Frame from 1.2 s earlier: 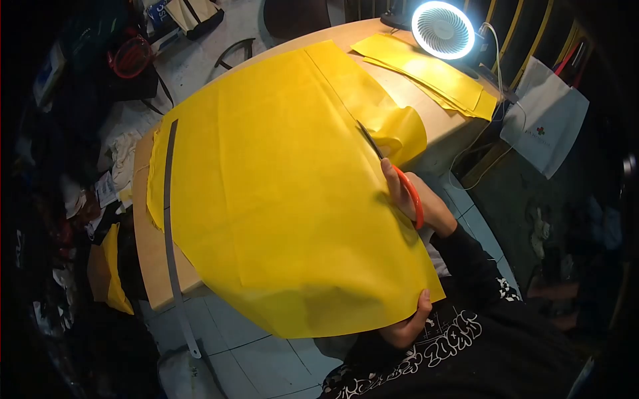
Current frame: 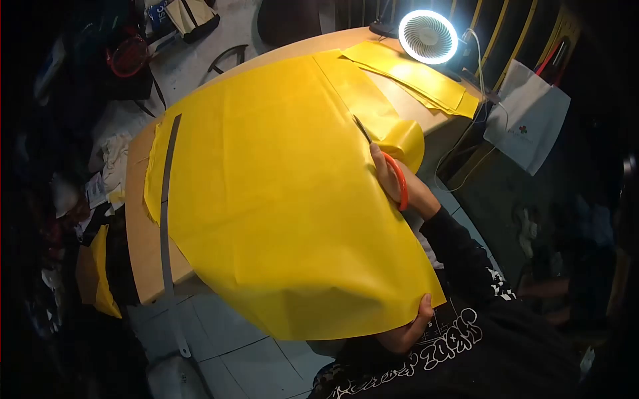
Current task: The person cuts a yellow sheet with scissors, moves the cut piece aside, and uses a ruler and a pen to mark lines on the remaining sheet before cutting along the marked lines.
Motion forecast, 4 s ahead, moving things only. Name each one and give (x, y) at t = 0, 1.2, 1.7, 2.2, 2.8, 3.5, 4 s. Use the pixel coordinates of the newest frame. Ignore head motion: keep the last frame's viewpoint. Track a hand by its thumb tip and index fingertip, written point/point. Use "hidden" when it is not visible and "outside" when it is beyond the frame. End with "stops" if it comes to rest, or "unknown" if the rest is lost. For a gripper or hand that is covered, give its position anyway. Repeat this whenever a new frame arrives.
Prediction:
large yellow sheet: (295, 199) (296, 202) (299, 208) (299, 210) (299, 210) (300, 213) (301, 218)
left hand: (430, 298)/(428, 297) (423, 313)/(425, 312) (428, 322)/(428, 318) (429, 323)/(429, 317) (426, 323)/(427, 319) (428, 331)/(425, 322) (429, 340)/(425, 326)
right hand: (369, 147)/(370, 168) (379, 140)/(369, 164) (378, 141)/(366, 157) (380, 140)/(380, 159) (378, 143)/(380, 165) (377, 139)/(375, 156) (378, 138)/(380, 158)

